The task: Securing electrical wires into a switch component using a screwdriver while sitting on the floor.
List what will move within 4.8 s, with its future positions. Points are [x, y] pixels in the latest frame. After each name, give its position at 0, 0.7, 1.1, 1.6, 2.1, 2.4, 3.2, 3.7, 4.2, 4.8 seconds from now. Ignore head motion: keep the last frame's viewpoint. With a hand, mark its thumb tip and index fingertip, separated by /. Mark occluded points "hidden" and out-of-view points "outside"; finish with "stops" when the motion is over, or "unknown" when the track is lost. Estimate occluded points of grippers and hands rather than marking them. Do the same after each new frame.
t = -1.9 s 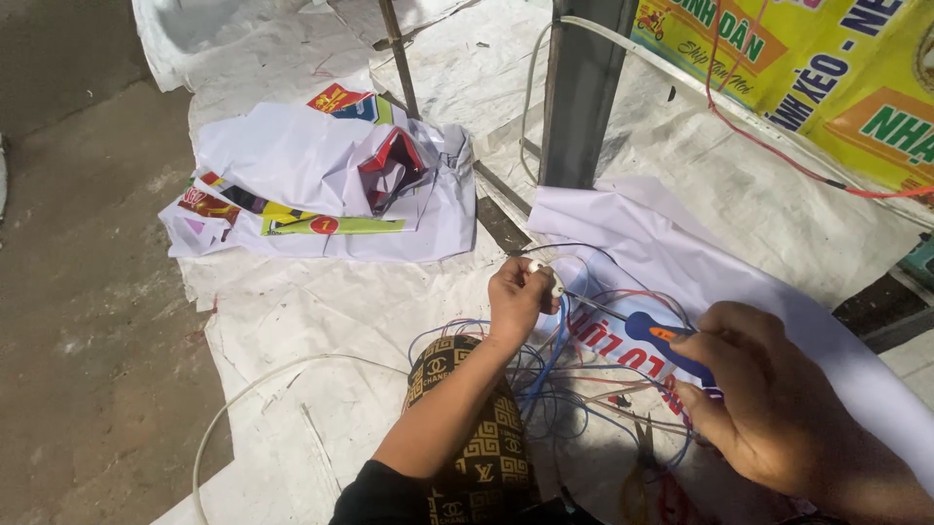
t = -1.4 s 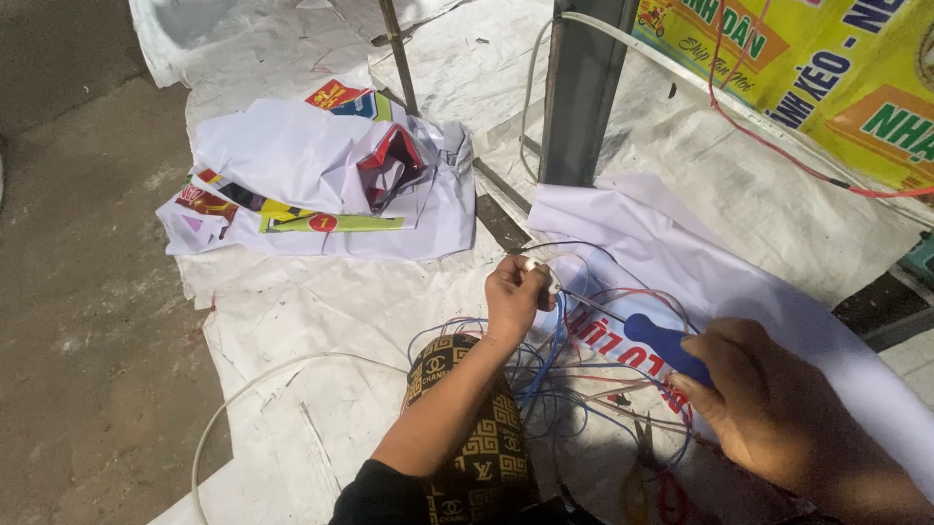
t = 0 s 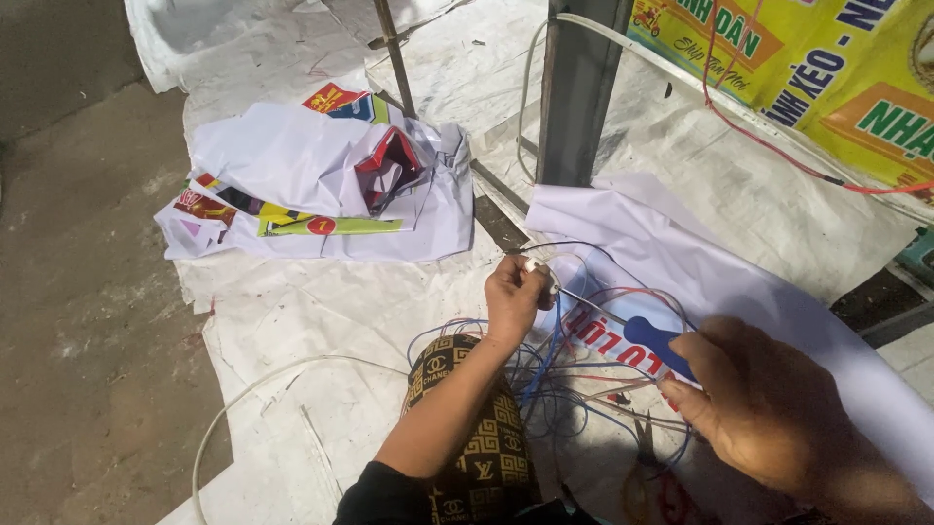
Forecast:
blue and orange screwdriver: [645, 334] [647, 334] [644, 335] [646, 332] [645, 334] [651, 332] [786, 319] [783, 308] [730, 337] [722, 336]
white inline switch: [543, 276] [543, 276] [543, 276] [545, 279] [544, 278] [544, 277] [563, 288] [580, 299] stops
left hand: [543, 271]/[537, 273] [545, 273]/[538, 275] [543, 272]/[537, 276] [544, 275]/[540, 276] [545, 273]/[539, 274] [542, 272]/[536, 274] [556, 278]/[558, 278] [580, 306]/[582, 286] [584, 313]/[586, 285] [584, 317]/[590, 289]
right hand: [672, 396]/[685, 348] [679, 391]/[691, 335] [696, 404]/[678, 354] [673, 393]/[675, 339] [689, 394]/[685, 343] [686, 383]/[695, 333] [849, 318]/[884, 278] [880, 348]/[897, 294] [795, 390]/[823, 326] [776, 385]/[804, 323]

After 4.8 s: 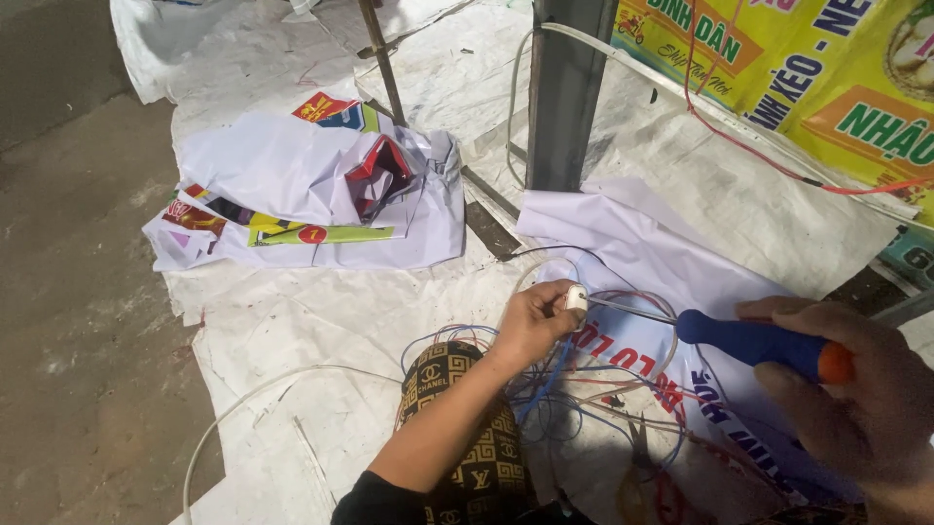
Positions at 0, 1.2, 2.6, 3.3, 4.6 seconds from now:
blue and orange screwdriver: [712, 331] [755, 278] [785, 295] [750, 321] [670, 340]
left hand: [578, 318]/[583, 290] [565, 309]/[577, 297] [581, 327]/[580, 311] [584, 322]/[581, 285] [578, 318]/[570, 283]
right hand: [766, 378]/[790, 317] [879, 245]/[858, 229] [916, 329]/[903, 309] [823, 341]/[857, 294] [722, 413]/[710, 353]

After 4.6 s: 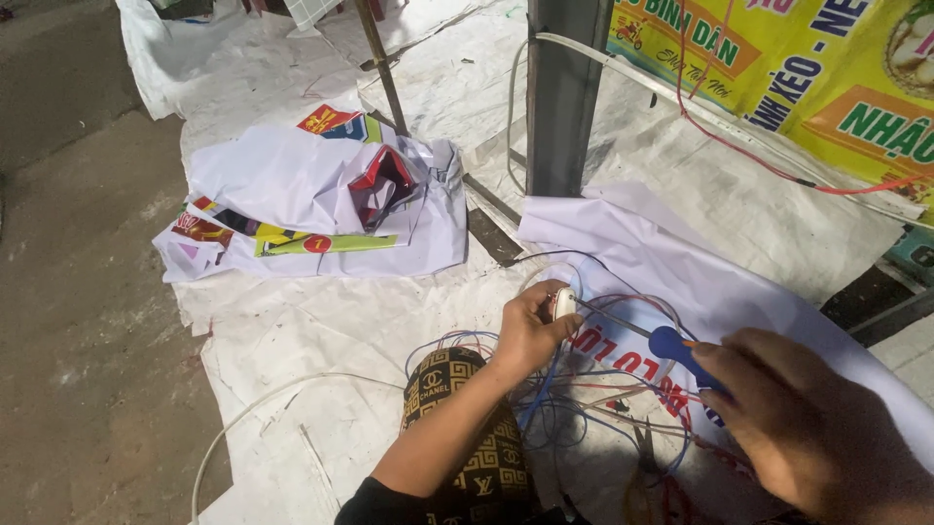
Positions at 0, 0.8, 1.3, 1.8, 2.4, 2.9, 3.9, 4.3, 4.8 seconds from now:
blue and orange screwdriver: [668, 344] [655, 334] [652, 326] [651, 332] [652, 333] [655, 334] [660, 332] [657, 341] [666, 355]
white inline switch: [565, 305] [553, 296] [547, 293] [544, 290] [544, 290] [547, 294] stops
left hand: [578, 323]/[570, 289] [564, 311]/[552, 277] [556, 309]/[547, 277] [553, 303]/[542, 272] [555, 304]/[544, 271] [553, 308]/[548, 277] stops
right hand: [722, 416]/[707, 357] [693, 394]/[706, 342] [717, 389]/[697, 337] [679, 377]/[711, 341] [692, 395]/[700, 347] [688, 396]/[692, 334] [713, 383]/[708, 334] [689, 383]/[712, 352] [691, 392]/[690, 337]

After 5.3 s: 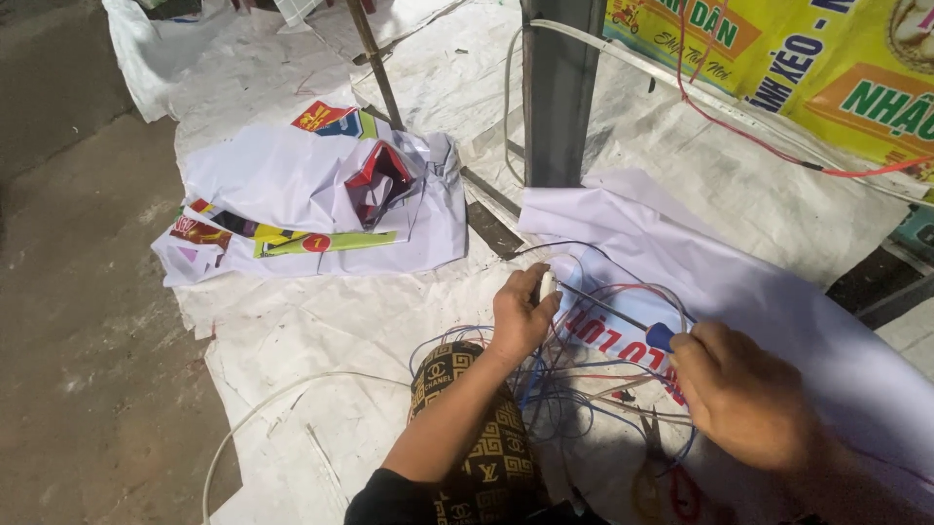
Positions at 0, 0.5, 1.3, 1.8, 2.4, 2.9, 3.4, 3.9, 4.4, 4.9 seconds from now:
blue and orange screwdriver: [657, 335] [655, 338] [648, 343] [653, 342] [649, 355] [707, 311] [653, 301] [661, 278] stops
white inline switch: [547, 286] [545, 282] [544, 284] [545, 283] [546, 275] [568, 291] [600, 330] [612, 316] [605, 310] [603, 307]
tangled blue and red wires: [543, 379] [542, 379] [542, 381] [543, 382] [544, 382] [547, 389] [559, 394] stops
left hand: [555, 299]/[546, 266] [549, 296]/[543, 263] [550, 297]/[543, 266] [548, 297]/[544, 266] [551, 289]/[547, 257] [573, 310]/[575, 270] [592, 329]/[598, 277] [596, 322]/[601, 319] [583, 311]/[590, 316] [577, 304]/[585, 310]
right hand: [682, 368]/[680, 345] [679, 346]/[674, 352] [664, 372]/[668, 356] [682, 348]/[669, 354] [673, 367]/[653, 350] [686, 374]/[693, 344] [617, 338]/[613, 299] [623, 307]/[626, 290] [622, 312]/[621, 289] [627, 303]/[627, 291]

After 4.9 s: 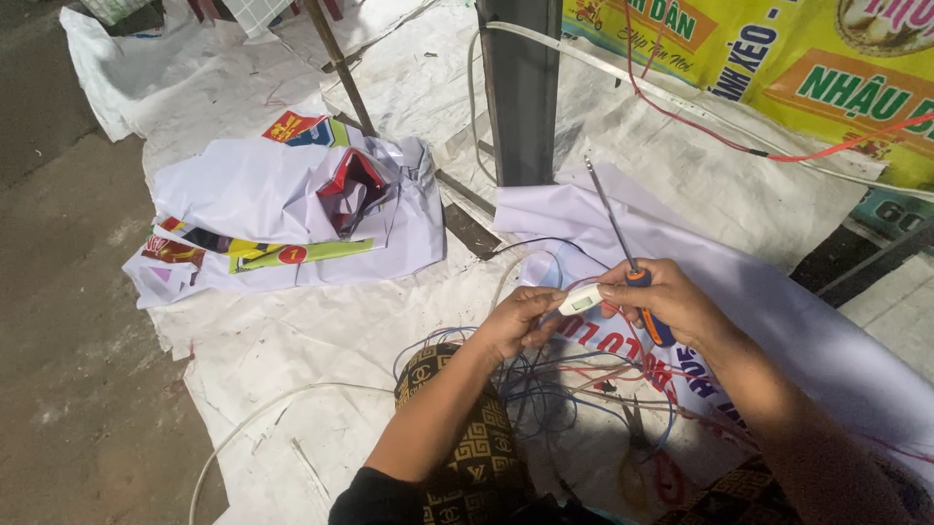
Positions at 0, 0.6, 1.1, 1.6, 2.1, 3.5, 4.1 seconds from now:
blue and orange screwdriver: [633, 268] [647, 269] [668, 263] [727, 244] [679, 257] [605, 459] [605, 459]
white inline switch: [581, 299] [603, 293] [615, 292] [652, 260] [588, 261] [617, 288] [674, 293]
tangled blue and red wires: [540, 384] [538, 386] [537, 383] [527, 383] [528, 370] [540, 365] [553, 368]
left hand: [556, 297]/[564, 303] [581, 296]/[587, 297] [593, 289]/[602, 294] [522, 264]/[529, 258] [575, 279]/[580, 271] [598, 295]/[611, 283] [597, 290]/[606, 290]
right hand: [603, 293]/[603, 281] [623, 306]/[615, 270] [630, 295]/[633, 272] [674, 261]/[683, 247] [642, 279]/[649, 268] [642, 324]/[646, 273] [664, 315]/[669, 282]

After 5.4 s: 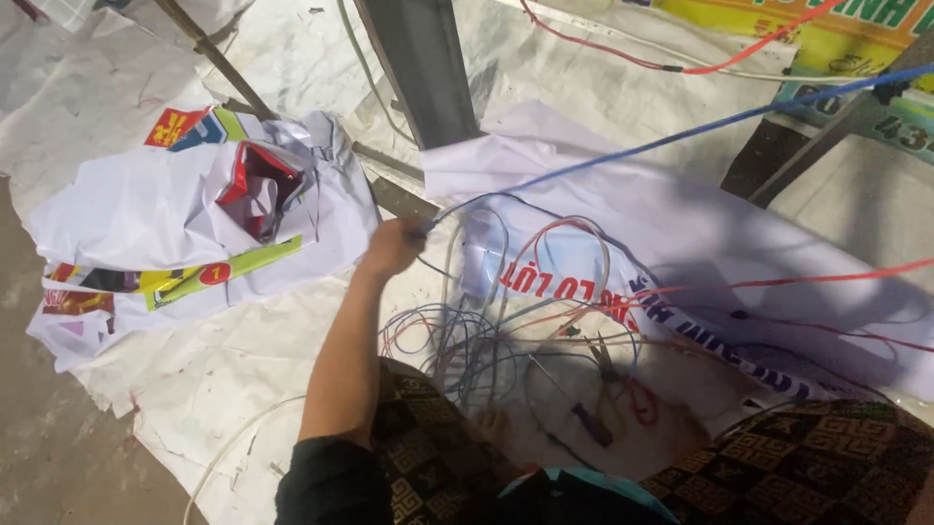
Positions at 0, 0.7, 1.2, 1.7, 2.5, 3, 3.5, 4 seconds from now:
white inline switch: hidden hidden [727, 205] [627, 221] [616, 203] [617, 215] [618, 228] [615, 246]
tangled blue and red wires: [455, 335] [431, 330] [406, 325] [379, 332] [384, 323] stops

